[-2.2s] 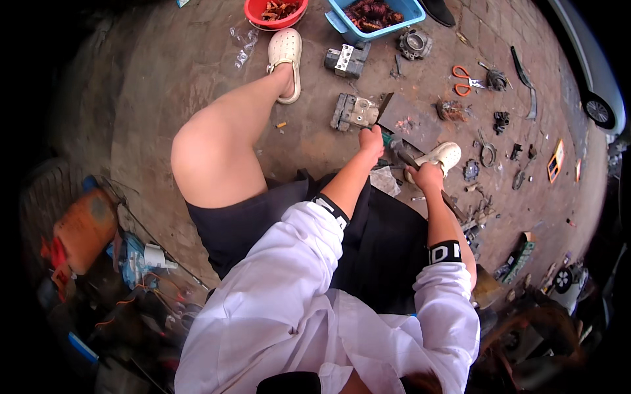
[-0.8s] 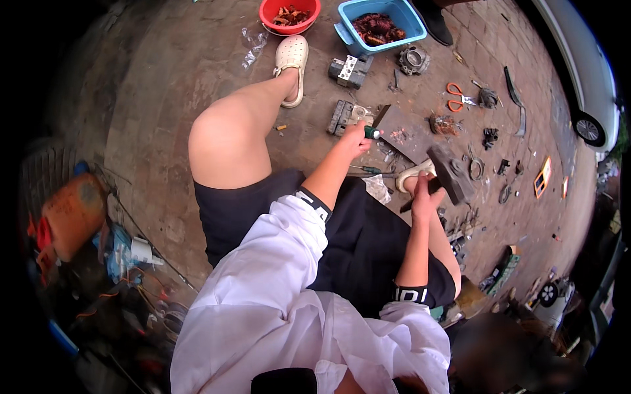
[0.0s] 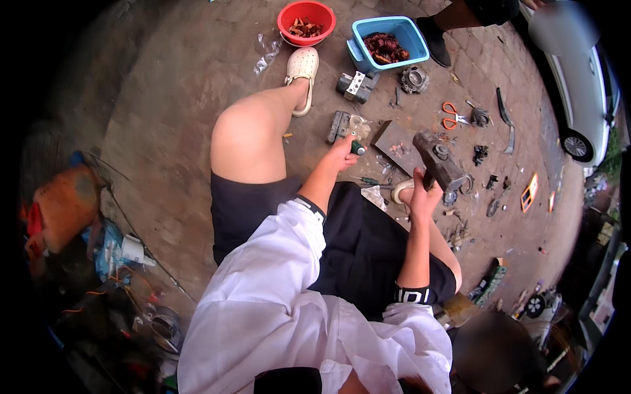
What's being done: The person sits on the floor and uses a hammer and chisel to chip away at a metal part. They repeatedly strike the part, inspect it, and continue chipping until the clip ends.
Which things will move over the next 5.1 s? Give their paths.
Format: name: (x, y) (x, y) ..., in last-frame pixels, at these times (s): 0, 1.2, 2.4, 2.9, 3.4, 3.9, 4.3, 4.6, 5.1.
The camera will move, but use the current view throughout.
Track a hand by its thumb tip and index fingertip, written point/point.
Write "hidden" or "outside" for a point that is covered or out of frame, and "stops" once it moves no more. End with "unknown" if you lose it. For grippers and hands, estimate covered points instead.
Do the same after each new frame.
heavy steel hammer: (437, 164) (490, 142) (429, 203) (436, 209) (434, 208) (431, 207) (438, 185) (401, 151) (451, 183)
green-handled chisel: (356, 147) (384, 144) (348, 143) (359, 144) (362, 145) (363, 134) (372, 128) stops
left hand: (354, 134)/(359, 144) (370, 132)/(371, 140) (352, 135)/(352, 139) (361, 133)/(362, 137) (362, 132)/(365, 137) (362, 123)/(363, 127) (370, 117)/(370, 123) stops
right hand: (419, 168)/(420, 173) (453, 136)/(448, 154) (420, 213)/(423, 210) (423, 218)/(426, 216) (419, 219)/(421, 218) (416, 216)/(417, 215) (419, 178)/(426, 174) (394, 161)/(395, 164) (430, 167)/(431, 171)

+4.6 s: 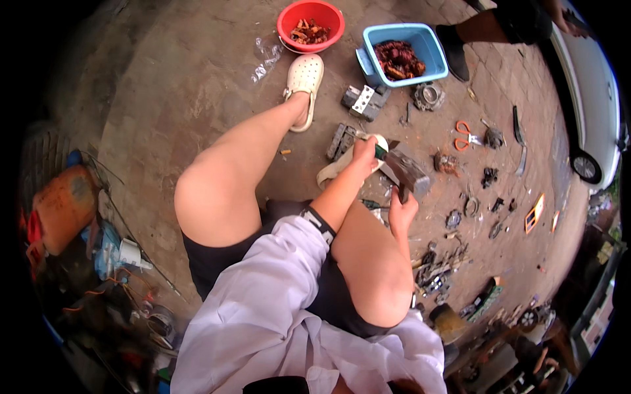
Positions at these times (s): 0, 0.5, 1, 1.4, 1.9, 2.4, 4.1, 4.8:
heavy steel hammer: (406, 175) (454, 224) (415, 183) (417, 184) (388, 180) (390, 188) (395, 194) (348, 202)
green-handled chisel: (378, 151) (380, 149) (377, 150) (328, 117) (324, 131) (320, 150) (315, 137) (308, 167)
left hand: (375, 138)/(377, 143) (375, 135)/(377, 142) (377, 135)/(378, 139) (336, 109)/(333, 115) (336, 126)/(337, 131) (334, 141)/(332, 148) (326, 128)/(323, 133) (317, 156)/(313, 160)
right hand: (398, 187)/(398, 188) (435, 203)/(435, 208) (401, 186)/(405, 182) (402, 193)/(400, 206) (381, 195)/(383, 204) (384, 202)/(386, 210) (389, 208)/(392, 218) (382, 219)/(381, 226)

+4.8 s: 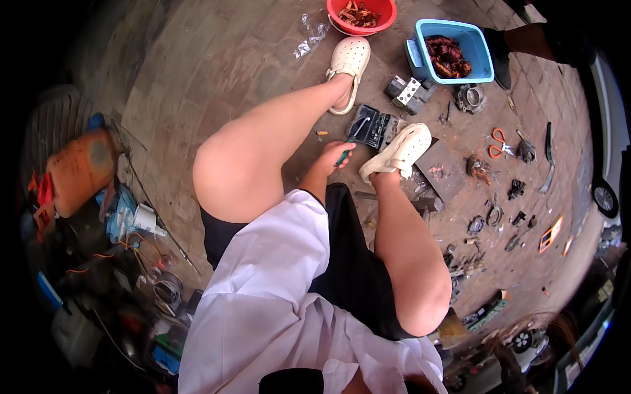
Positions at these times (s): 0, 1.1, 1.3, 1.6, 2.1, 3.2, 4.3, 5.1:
green-handled chisel: (343, 155) hidden hidden hidden (443, 39) (470, 62) (480, 88) (484, 84)
metal ABS module with circuit board: (381, 130) (381, 130) (381, 130) (381, 130) (381, 130) (381, 130) hidden (388, 142)
black plastic module cover: (363, 125) (368, 111) (373, 107) (377, 109) (188, 185) stops
left hand: (353, 145)/(349, 149) (358, 126)/(347, 123) (363, 123)/(354, 119) (381, 105)/(372, 101) (448, 59)/(438, 63) (500, 33)/(493, 43) (505, 50)/(504, 65) (511, 46)/(512, 61)
right hand: (408, 218)/(406, 225) (414, 226)/(412, 230) (414, 227)/(413, 230) (420, 223)/(419, 225) (494, 232)/(494, 224) (345, 128)/(346, 124) (364, 148)/(377, 150) (404, 156)/(385, 154)

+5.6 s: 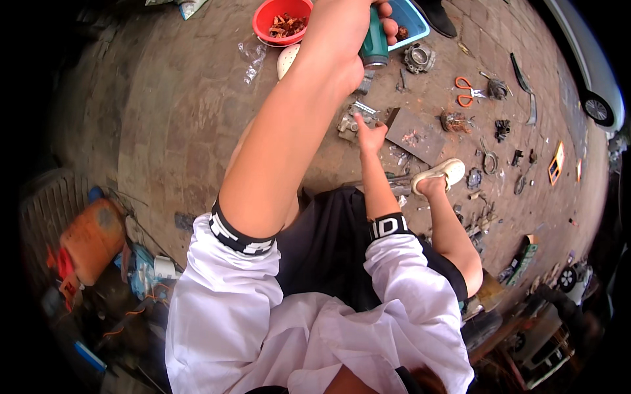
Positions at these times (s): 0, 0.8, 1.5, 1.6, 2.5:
green-handled chisel: (374, 37) (393, 57) (407, 76) stops
metal ABS module with circuit board: (357, 121) (365, 138) (363, 143) (360, 139) (339, 134)
left hand: outside/(385, 2) (406, 13)/(408, 23) (438, 44)/(438, 52) (438, 43)/(439, 52) (434, 39)/(434, 47)
right hand: (358, 116)/(378, 123) (353, 144)/(378, 144) (365, 153)/(371, 151) (362, 150)/(366, 149) (342, 141)/(344, 145)

